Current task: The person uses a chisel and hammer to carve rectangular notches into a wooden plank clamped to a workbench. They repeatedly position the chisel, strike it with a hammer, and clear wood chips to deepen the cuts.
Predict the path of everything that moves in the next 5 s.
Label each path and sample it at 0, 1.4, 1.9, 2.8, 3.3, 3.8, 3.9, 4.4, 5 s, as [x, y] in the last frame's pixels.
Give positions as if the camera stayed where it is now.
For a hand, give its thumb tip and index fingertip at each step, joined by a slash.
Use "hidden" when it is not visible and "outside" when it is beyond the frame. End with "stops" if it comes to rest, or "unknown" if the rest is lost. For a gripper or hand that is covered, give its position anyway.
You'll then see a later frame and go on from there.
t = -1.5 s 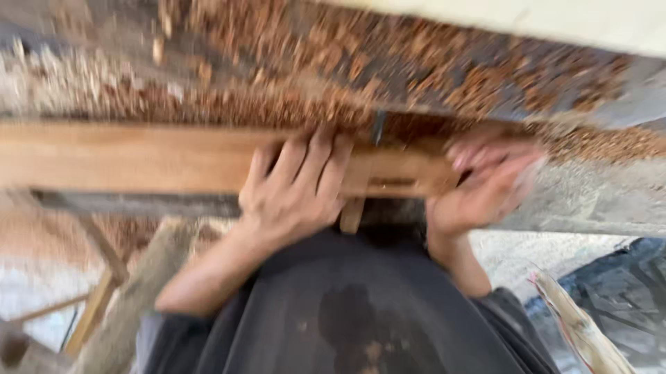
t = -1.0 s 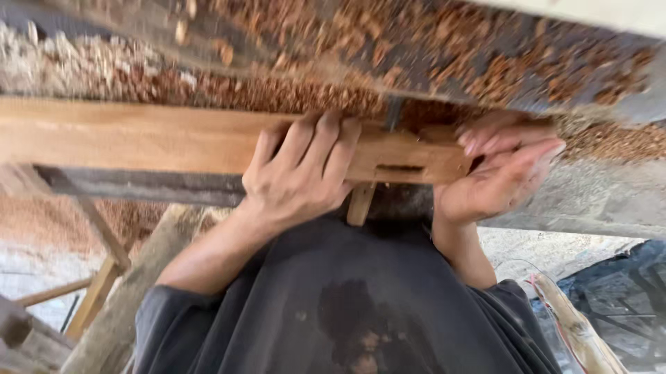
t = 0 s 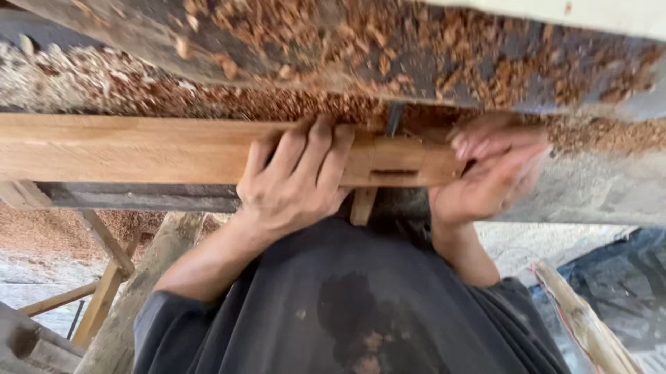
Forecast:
long wooden plank with slots: [109, 150] [109, 148] [103, 139] [113, 136] [133, 191] [210, 205] [236, 189] [386, 178] [400, 184]
left hand: [333, 161]/[336, 126] [338, 145]/[335, 115] [323, 140]/[325, 109] [334, 142]/[341, 110] [346, 203]/[352, 194] [243, 205]/[163, 195] [201, 192]/[106, 190] [245, 171]/[232, 161] [306, 191]/[290, 154]
right hand: [518, 167]/[476, 162] [547, 158]/[492, 148] [529, 158]/[484, 148] [528, 160]/[494, 144] [398, 222]/[428, 198] [465, 236]/[497, 204] [512, 231]/[540, 199] [581, 217]/[619, 200] [422, 182]/[459, 166]

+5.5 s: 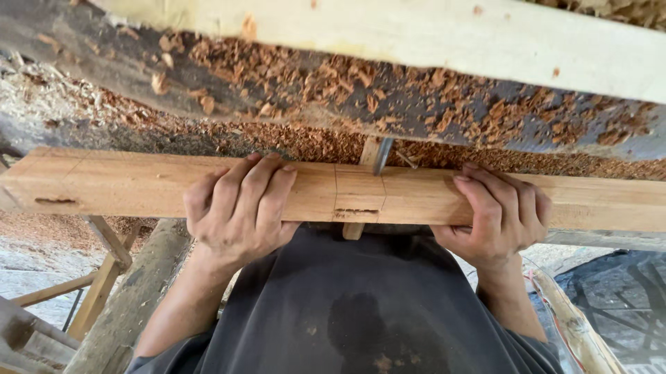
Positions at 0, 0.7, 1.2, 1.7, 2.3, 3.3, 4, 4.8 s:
long wooden plank with slots: [401, 196] [405, 193] [408, 187] [410, 187] [411, 194] [413, 194] [420, 193] [421, 191]
left hand: [285, 190]/[286, 163] [287, 191]/[283, 160] [284, 171]/[283, 144] [293, 180]/[283, 143] [291, 188]/[294, 162] [304, 186]/[295, 156] [295, 193]/[303, 164] [305, 181]/[301, 151]
right hand: [441, 195]/[464, 182] [442, 193]/[464, 179] [445, 183]/[468, 171] [432, 188]/[469, 165] [448, 196]/[470, 180] [440, 193]/[476, 169] [443, 204]/[480, 180] [450, 195]/[483, 170]

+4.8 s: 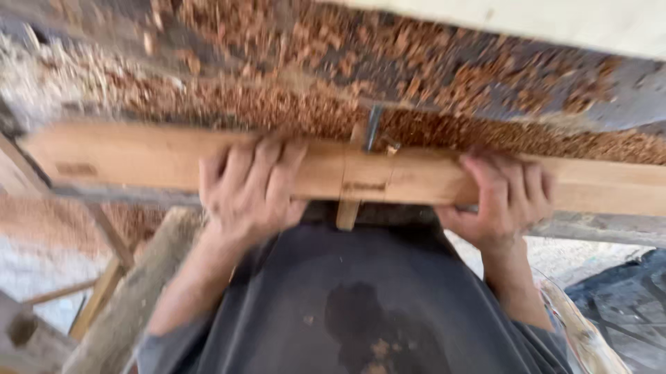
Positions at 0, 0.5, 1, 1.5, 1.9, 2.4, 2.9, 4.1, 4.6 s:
long wooden plank with slots: [411, 176] [412, 166] [419, 182] [421, 180] [420, 177] [423, 166] [427, 179] [431, 170] [438, 149]
left hand: [298, 164]/[294, 134] [291, 161]/[297, 133] [303, 183]/[307, 154] [301, 178]/[308, 150] [295, 166]/[308, 138] [302, 151]/[304, 121] [314, 183]/[311, 152] [308, 157]/[315, 132] [320, 159]/[311, 125]
right hand: [441, 183]/[472, 158] [442, 189]/[479, 155] [449, 200]/[477, 171] [459, 184]/[480, 170] [456, 182]/[478, 169] [450, 176]/[485, 154] [462, 184]/[486, 162] [469, 172]/[494, 158] [469, 149]/[500, 124]

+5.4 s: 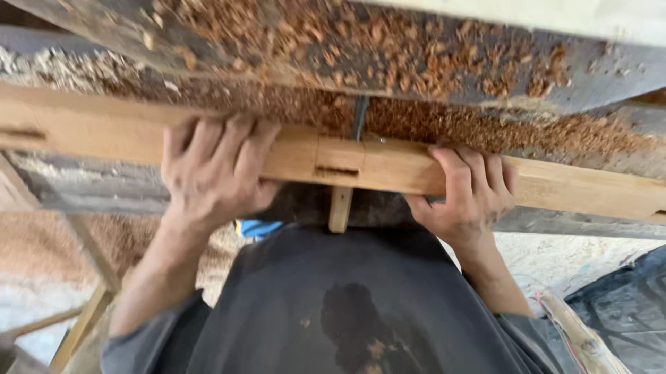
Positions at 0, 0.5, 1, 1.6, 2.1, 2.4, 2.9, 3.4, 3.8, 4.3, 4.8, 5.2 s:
long wooden plank with slots: [387, 166] [382, 162] [468, 191] [574, 204] [581, 169] [585, 166] [595, 166] [611, 175] [611, 200] [588, 163] [590, 160] [600, 152]
left hand: [268, 150]/[268, 120] [285, 149]/[271, 115] [245, 221]/[173, 161] [345, 218]/[308, 167] [346, 204]/[311, 149] [348, 202]/[313, 145] [347, 197]/[313, 139] [348, 182]/[313, 124] [347, 202]/[312, 149] [356, 207]/[319, 150] [357, 201]/[322, 142] [356, 190]/[320, 129]
right hand: [408, 173]/[443, 150] [420, 167]/[442, 146] [477, 204]/[512, 172] [394, 192]/[423, 170] [404, 180]/[427, 158] [403, 183]/[431, 157] [401, 180]/[432, 153] [405, 160]/[435, 138] [398, 178]/[429, 154] [414, 185]/[437, 160] [414, 177]/[441, 156] [420, 166]/[445, 144]

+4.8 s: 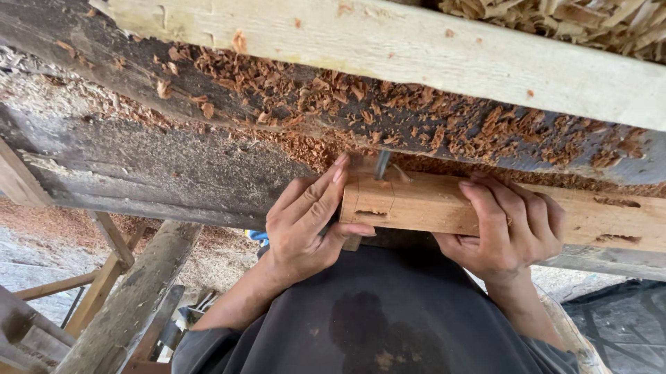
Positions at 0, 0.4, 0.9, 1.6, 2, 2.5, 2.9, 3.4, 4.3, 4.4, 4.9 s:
long wooden plank with slots: [643, 224] [657, 218] [629, 239] [646, 219] [637, 227] [628, 221] [638, 218] [645, 235] [637, 224] [637, 224] [638, 217]
left hand: [374, 228]/[342, 167] [374, 218]/[342, 154] [370, 233]/[341, 189] [371, 222]/[338, 172] [375, 232]/[343, 183] [379, 230]/[347, 178] [381, 222]/[347, 168] [379, 236]/[347, 187] [384, 234]/[353, 182] [385, 234]/[354, 181] [386, 222]/[356, 166]
right hand: [436, 203]/[468, 186] [444, 193]/[475, 175] [435, 223]/[469, 193] [439, 211]/[474, 181] [438, 213]/[472, 191] [439, 217]/[477, 193] [441, 208]/[480, 182] [437, 222]/[475, 192] [442, 213]/[479, 191] [439, 217]/[479, 190] [447, 199]/[485, 177]

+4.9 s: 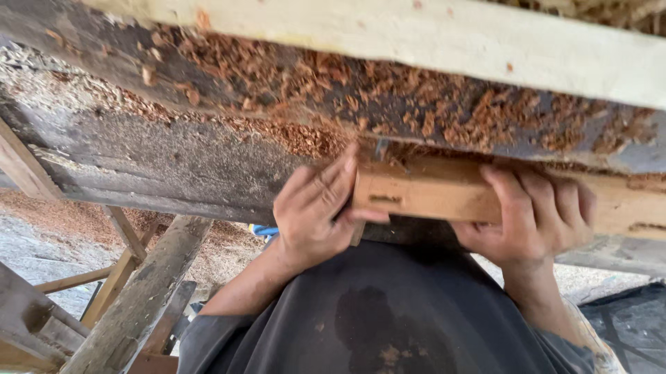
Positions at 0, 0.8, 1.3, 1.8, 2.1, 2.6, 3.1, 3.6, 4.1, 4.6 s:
long wooden plank with slots: [653, 208] [652, 221] [663, 238] [636, 250] [635, 243] outside [658, 267] [596, 354] [563, 306] [614, 312]
left hand: [388, 215]/[355, 157] [384, 210]/[353, 152] [367, 207]/[337, 152] [356, 223]/[325, 172] [359, 215]/[333, 164] [375, 209]/[352, 162] [348, 206]/[324, 155] [347, 264]/[352, 256] [354, 302]/[375, 304] [398, 311]/[419, 299]
right hand: [452, 192]/[491, 170] [447, 196]/[491, 167] [432, 198]/[473, 174] [417, 215]/[453, 189] [415, 202]/[460, 181] [443, 199]/[484, 173] [417, 193]/[457, 173] [421, 300]/[431, 279] [462, 295]/[465, 254] [571, 297]/[560, 282]

